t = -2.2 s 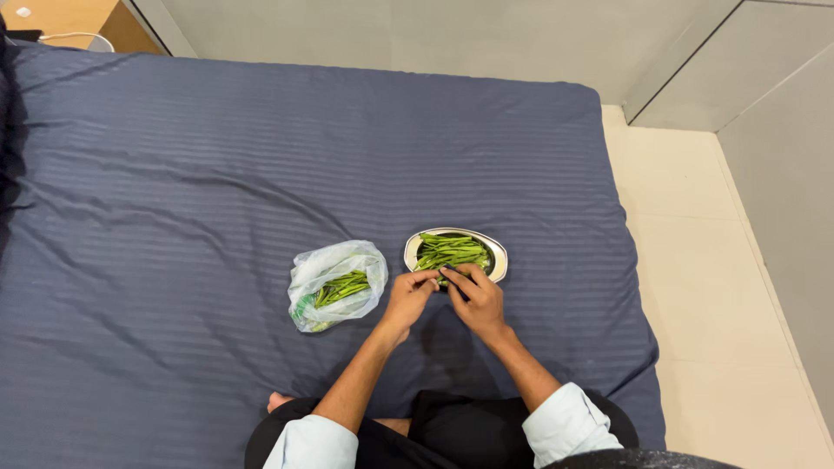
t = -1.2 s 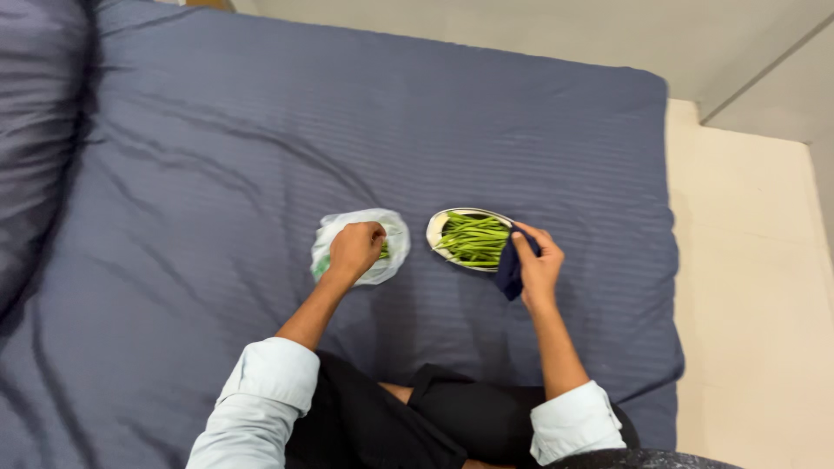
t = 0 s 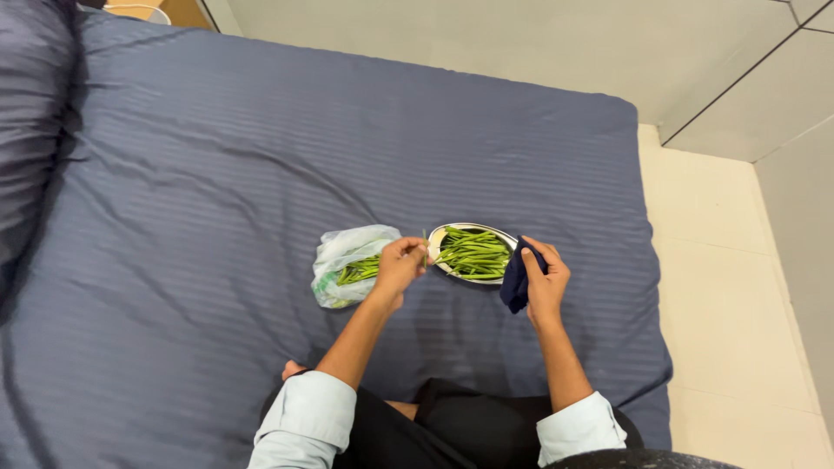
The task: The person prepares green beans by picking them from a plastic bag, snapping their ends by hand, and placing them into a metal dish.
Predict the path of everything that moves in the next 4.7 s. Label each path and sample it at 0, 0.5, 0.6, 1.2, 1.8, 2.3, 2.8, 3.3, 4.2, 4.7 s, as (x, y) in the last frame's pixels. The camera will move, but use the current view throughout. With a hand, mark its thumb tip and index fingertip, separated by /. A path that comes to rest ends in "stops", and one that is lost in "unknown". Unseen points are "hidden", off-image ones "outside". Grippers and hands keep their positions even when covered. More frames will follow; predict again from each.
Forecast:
dark blue cloth: (516, 279) (460, 266) (459, 270) (463, 271) (471, 270) (469, 268) (460, 266) (468, 269) (479, 277) (461, 264)
green bean: (424, 249) (452, 265) (450, 265) (454, 268) (461, 267) (459, 265) (449, 264) (459, 266) (460, 260) (452, 262)
left hand: (425, 246)/(429, 244) (448, 265)/(453, 260) (448, 263)/(454, 260) (451, 266)/(459, 264) (457, 271)/(462, 266) (457, 271)/(462, 265) (449, 263)/(458, 261) (454, 266)/(463, 266) (449, 263)/(452, 256) (451, 265)/(461, 259)
right hand: (524, 250)/(523, 239) (463, 271)/(455, 257) (460, 274)/(453, 260) (464, 272)/(459, 258) (468, 269)/(467, 257) (465, 270)/(462, 257) (463, 269)/(456, 257) (465, 267)/(465, 253) (483, 257)/(483, 245) (462, 270)/(456, 257)

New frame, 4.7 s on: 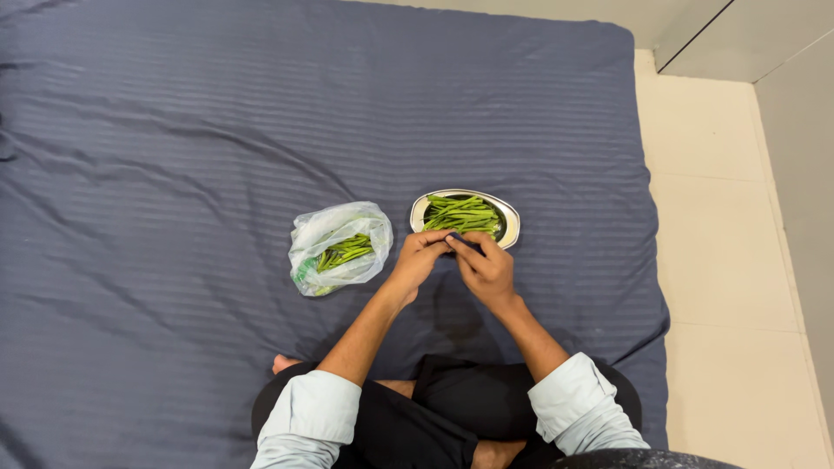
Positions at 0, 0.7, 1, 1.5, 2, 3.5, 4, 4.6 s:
dark blue cloth: (460, 241) (461, 241) (473, 241) (464, 244) (532, 264) (532, 258) (475, 247) (472, 256)
green bean: hidden hidden hidden hidden hidden (420, 227) (462, 241) (461, 244)
left hand: (449, 240)/(459, 232) (447, 242)/(460, 233) (445, 239)/(456, 229) (445, 245)/(461, 241) (446, 232)/(454, 221) (417, 237)/(418, 228) (454, 240)/(463, 237) (452, 239)/(463, 236)
right hand: (462, 247)/(454, 234) (463, 247)/(455, 235) (470, 240)/(467, 226) (465, 248)/(457, 237) (542, 231)/(536, 222) (545, 226)/(543, 210) (473, 245)/(465, 229) (471, 241)/(469, 228)

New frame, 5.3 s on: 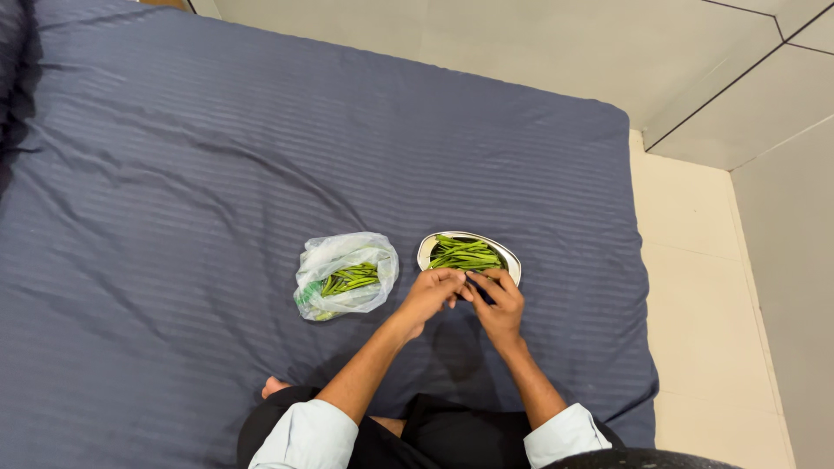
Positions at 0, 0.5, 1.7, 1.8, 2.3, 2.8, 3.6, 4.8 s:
dark blue cloth: (474, 288) (475, 304) (467, 277) (475, 275) (477, 283) (480, 302) (478, 277) (537, 291)
left hand: (458, 275)/(466, 284) (463, 281)/(467, 272) (454, 271)/(469, 270) (454, 272)/(468, 270) (464, 276)/(471, 285) (460, 275)/(464, 270) stops
right hand: (471, 283)/(473, 271) (485, 269)/(481, 263) (469, 279)/(463, 266) (473, 277)/(467, 262) (471, 280)/(473, 268) (487, 268)/(484, 262) (477, 277)/(473, 263) (536, 266)/(537, 254)

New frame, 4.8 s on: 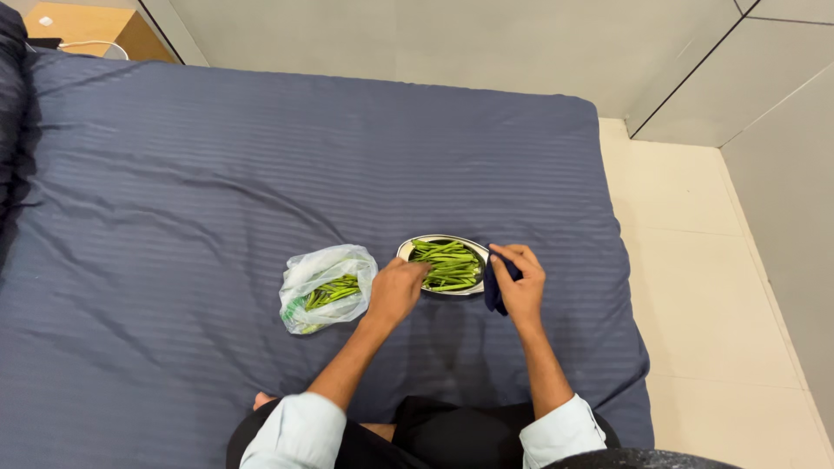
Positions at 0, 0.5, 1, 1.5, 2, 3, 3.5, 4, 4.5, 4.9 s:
dark blue cloth: (496, 281) (499, 290) (455, 306) (441, 314) (451, 307) (439, 288) (449, 302) (443, 294) (429, 282) (446, 283)
long green bean: hidden hidden hidden hidden hidden (426, 279) (448, 267) (430, 264) (438, 267) (435, 276)
left hand: (423, 273)/(430, 266) (385, 267)/(387, 256) (339, 281)/(350, 272) (337, 273)/(338, 270) (329, 271)/(330, 265) (415, 276)/(425, 278) (427, 287)/(428, 274) (414, 276)/(421, 269) (423, 281)/(434, 277) (425, 283)/(434, 279)
right hand: (493, 257)/(493, 246) (500, 260)/(497, 248) (449, 306)/(437, 294) (435, 318)/(427, 304) (442, 308)/(433, 295) (435, 285)/(429, 270) (451, 268)/(450, 263) (449, 274)/(445, 263) (431, 288)/(423, 276) (439, 278)/(438, 265)

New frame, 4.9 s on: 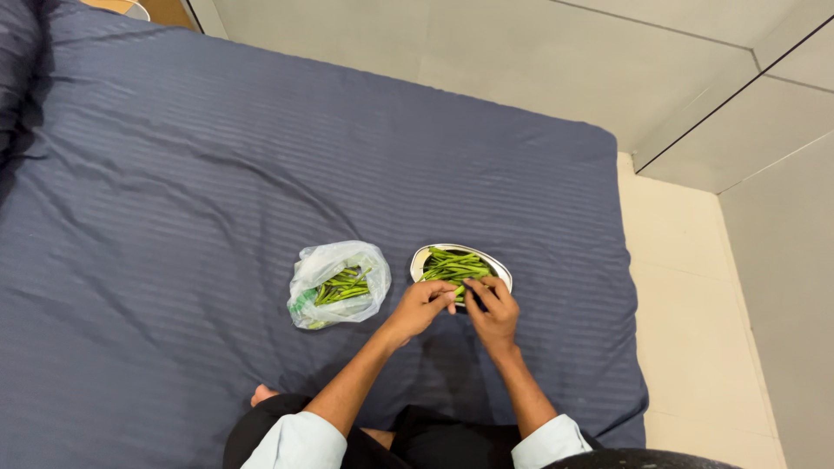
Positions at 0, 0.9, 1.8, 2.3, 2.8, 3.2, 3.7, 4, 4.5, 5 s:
dark blue cloth: (474, 296) (460, 296) (465, 294) (464, 295) (483, 292) (480, 296) (463, 297) (476, 299) (470, 319) (462, 295)
long green bean: (463, 287) (482, 267) (478, 270) (468, 270) (466, 288) (466, 293) (460, 287) (467, 291) (475, 277) (472, 276)
right hand: (467, 290)/(469, 277) (461, 295)/(456, 279) (464, 294)/(459, 280) (467, 297)/(460, 282) (481, 289)/(477, 273) (477, 291)/(478, 278) (464, 299)/(461, 284) (472, 294)/(475, 279) (483, 282)/(480, 275) (464, 299)/(462, 287)

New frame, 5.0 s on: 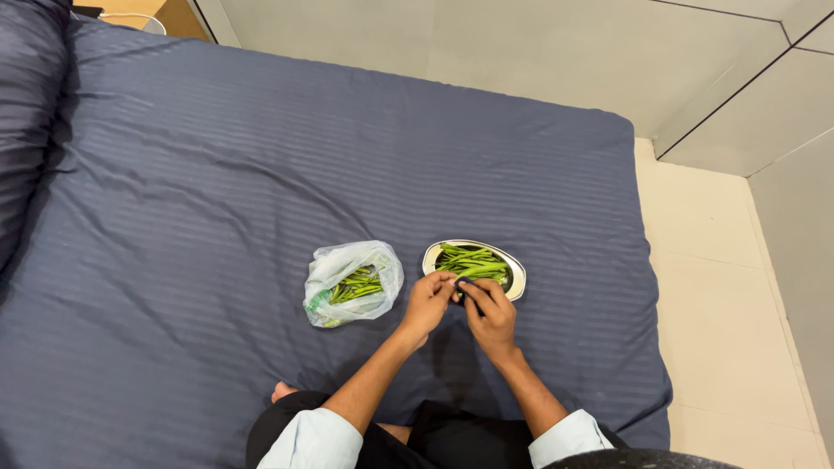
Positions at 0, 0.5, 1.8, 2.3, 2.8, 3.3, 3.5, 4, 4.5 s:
dark blue cloth: (465, 288) (468, 289) (465, 289) (475, 291) (467, 289) (475, 296) (460, 290) (472, 288) (501, 275)
long green bean: (476, 270) (481, 271) (469, 265) (469, 277) (462, 283) (466, 286) (465, 271) (462, 285) (473, 282)
left hand: (452, 281)/(458, 278) (455, 285)/(462, 281) (456, 289)/(460, 294) (446, 288)/(459, 284) (449, 290)/(462, 277) (454, 302)/(467, 279) (453, 295)/(462, 273) stops
right hand: (468, 292)/(465, 280) (471, 289)/(467, 275) (465, 294)/(460, 280) (475, 292)/(466, 279) (470, 288)/(464, 273) (475, 283)/(470, 268) (465, 294)/(456, 281) (472, 286)/(466, 272) (490, 276)/(489, 265)

